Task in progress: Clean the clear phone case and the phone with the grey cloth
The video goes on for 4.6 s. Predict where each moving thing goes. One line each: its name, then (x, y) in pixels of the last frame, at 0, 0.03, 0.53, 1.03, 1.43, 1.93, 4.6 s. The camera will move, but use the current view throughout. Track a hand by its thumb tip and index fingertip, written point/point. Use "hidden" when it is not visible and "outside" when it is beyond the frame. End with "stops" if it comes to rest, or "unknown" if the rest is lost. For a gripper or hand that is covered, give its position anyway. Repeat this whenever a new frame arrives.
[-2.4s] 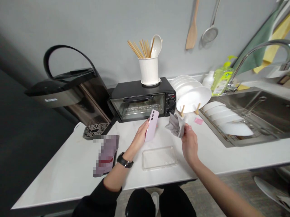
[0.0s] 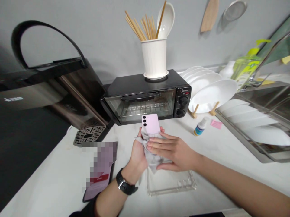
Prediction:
pink smartphone: (152, 132) (151, 131) (158, 142) (157, 134) (156, 134) (161, 144) (157, 136)
grey cloth: (152, 151) (153, 148) (155, 127) (155, 150) (155, 145) (157, 122) (156, 147)
right hand: (158, 168)/(147, 146) (158, 162)/(149, 141) (159, 153)/(153, 131) (161, 163)/(151, 144) (161, 159)/(151, 143) (160, 151)/(154, 130) (160, 165)/(150, 153)

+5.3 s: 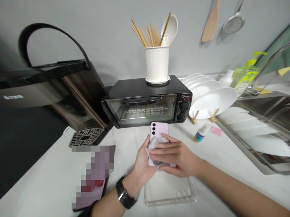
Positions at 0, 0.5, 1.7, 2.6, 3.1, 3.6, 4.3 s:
pink smartphone: (159, 142) (160, 144) (156, 140) (154, 139) (150, 139) (160, 147) (160, 146)
grey cloth: (157, 149) (164, 140) (160, 127) (158, 133) (153, 151) (161, 127) (162, 123)
left hand: (153, 136)/(164, 136) (154, 135)/(164, 135) (149, 133)/(159, 129) (145, 132)/(155, 127) (144, 133)/(157, 129) (155, 136)/(165, 135) (155, 136)/(163, 135)
right hand: (159, 168)/(151, 155) (166, 150)/(157, 148) (163, 143)/(154, 131) (164, 148)/(153, 137) (162, 159)/(150, 152) (160, 151)/(154, 133) (160, 149)/(157, 130)

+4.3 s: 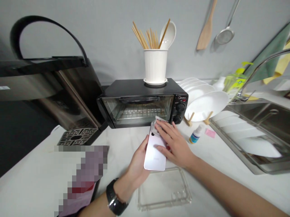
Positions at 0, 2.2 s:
grey cloth: (159, 124) (159, 141)
left hand: (151, 136)/(160, 136) (144, 134)/(156, 133)
right hand: (157, 150)/(153, 130) (158, 156)/(151, 140)

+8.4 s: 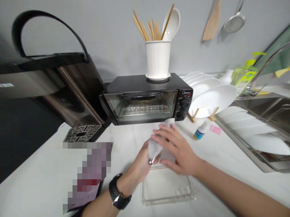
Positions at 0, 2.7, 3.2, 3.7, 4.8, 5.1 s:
pink smartphone: (156, 149) (151, 140) (153, 140) hidden (148, 138) (146, 138)
grey cloth: (160, 142) (156, 143) (157, 152) (158, 153) (156, 154) (152, 155)
right hand: (160, 166)/(151, 140) (165, 146)/(156, 139) (161, 155)/(153, 141) (161, 162)/(154, 143) (162, 169)/(151, 142) (163, 152)/(152, 142)

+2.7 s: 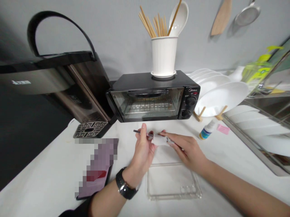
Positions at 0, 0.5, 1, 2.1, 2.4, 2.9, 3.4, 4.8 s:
pink smartphone: (156, 137) (158, 137) hidden (153, 135) (152, 135) (153, 138) (155, 129) (154, 126)
grey cloth: (161, 140) (163, 149) (164, 150) (162, 151) (158, 152) (161, 152) (167, 133) (171, 131)
right hand: (170, 143)/(162, 136) (167, 152)/(159, 138) (166, 159)/(159, 139) (168, 165)/(156, 139) (169, 149)/(157, 139) (164, 156)/(156, 136) (173, 136)/(167, 133) (172, 130)/(165, 138)

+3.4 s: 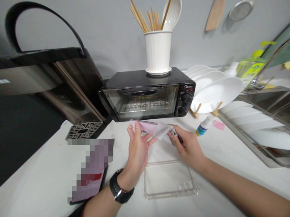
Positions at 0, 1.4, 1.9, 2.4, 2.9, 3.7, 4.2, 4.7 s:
grey cloth: (163, 131) (167, 129) (167, 127) (167, 141) (171, 130) (174, 126) (172, 128) (171, 140)
left hand: (142, 121)/(141, 123) (152, 125)/(137, 123) (152, 126)/(136, 123) (149, 125)/(134, 123) (149, 124)/(133, 122) (151, 127)/(135, 123) (153, 127)/(136, 122) (158, 126)/(148, 120)
right hand: (169, 134)/(163, 131) (168, 128)/(162, 136) (167, 129)/(162, 130) (168, 127)/(169, 139) (170, 127)/(171, 134) (174, 124)/(171, 131) (169, 129)/(166, 132) (168, 127)/(167, 139)

